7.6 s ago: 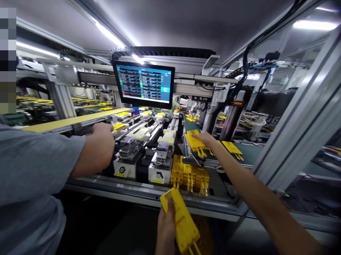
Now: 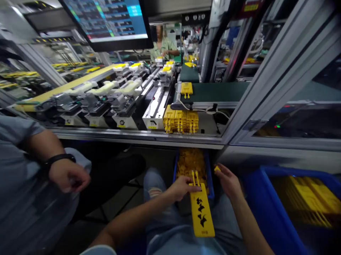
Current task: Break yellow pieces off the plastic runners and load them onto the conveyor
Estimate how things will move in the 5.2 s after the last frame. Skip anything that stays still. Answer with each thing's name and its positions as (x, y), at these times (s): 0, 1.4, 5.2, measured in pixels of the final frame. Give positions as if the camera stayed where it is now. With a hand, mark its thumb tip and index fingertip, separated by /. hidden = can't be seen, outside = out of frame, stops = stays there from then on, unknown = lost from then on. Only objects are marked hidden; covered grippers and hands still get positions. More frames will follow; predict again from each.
yellow plastic tag with prongs: (201, 211) (211, 223) hidden
left hand: (203, 189)/(200, 187) (213, 198)/(212, 199) unknown

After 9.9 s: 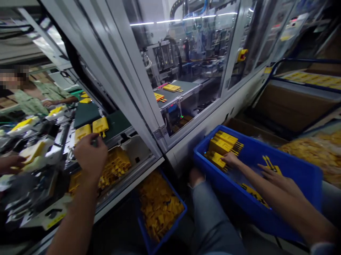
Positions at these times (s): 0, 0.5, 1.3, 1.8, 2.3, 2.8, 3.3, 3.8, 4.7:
yellow plastic tag with prongs: (100, 125) (100, 125) (111, 135) (113, 139) outside outside outside outside (194, 176)
small yellow plastic clip: hidden hidden hidden hidden hidden (174, 222) (176, 242) (171, 252) hidden
left hand: (101, 138)/(98, 134) (111, 130)/(103, 137) (119, 144)/(115, 134) (111, 148)/(109, 141) (148, 247)/(149, 238) (168, 241)/(177, 244) (168, 241)/(179, 244) (172, 254)/(172, 250) (190, 230)/(191, 216)
right hand: (222, 158)/(224, 160) (217, 161)/(216, 161) (208, 157)/(208, 157) (170, 208)/(171, 209) (162, 209)/(166, 207) (174, 229)/(176, 222) (177, 239)/(175, 240) outside/(182, 246) (200, 176)/(198, 173)

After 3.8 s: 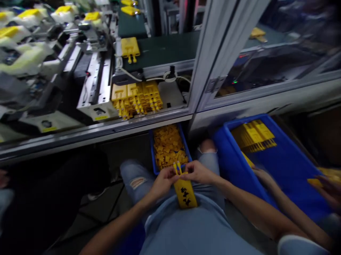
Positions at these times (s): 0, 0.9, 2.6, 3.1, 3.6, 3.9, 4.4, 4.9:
yellow plastic tag with prongs: (184, 191) (226, 139) hidden hidden hidden hidden hidden hidden
yellow plastic tag with prongs: (129, 47) (129, 47) (137, 55) (164, 86) (171, 176) (182, 193) stops
small yellow plastic clip: hidden hidden hidden hidden hidden (185, 154) (183, 172) (181, 172)
left hand: (184, 177)/(181, 175) (204, 171)/(215, 163) (162, 62)/(146, 62) (164, 87)/(158, 79) (168, 167)/(166, 163) (176, 173)/(177, 175) (179, 170)/(183, 175) (181, 174)/(181, 175)
right hand: (180, 178)/(187, 176) (232, 141)/(225, 139) (224, 138)/(223, 137) unknown

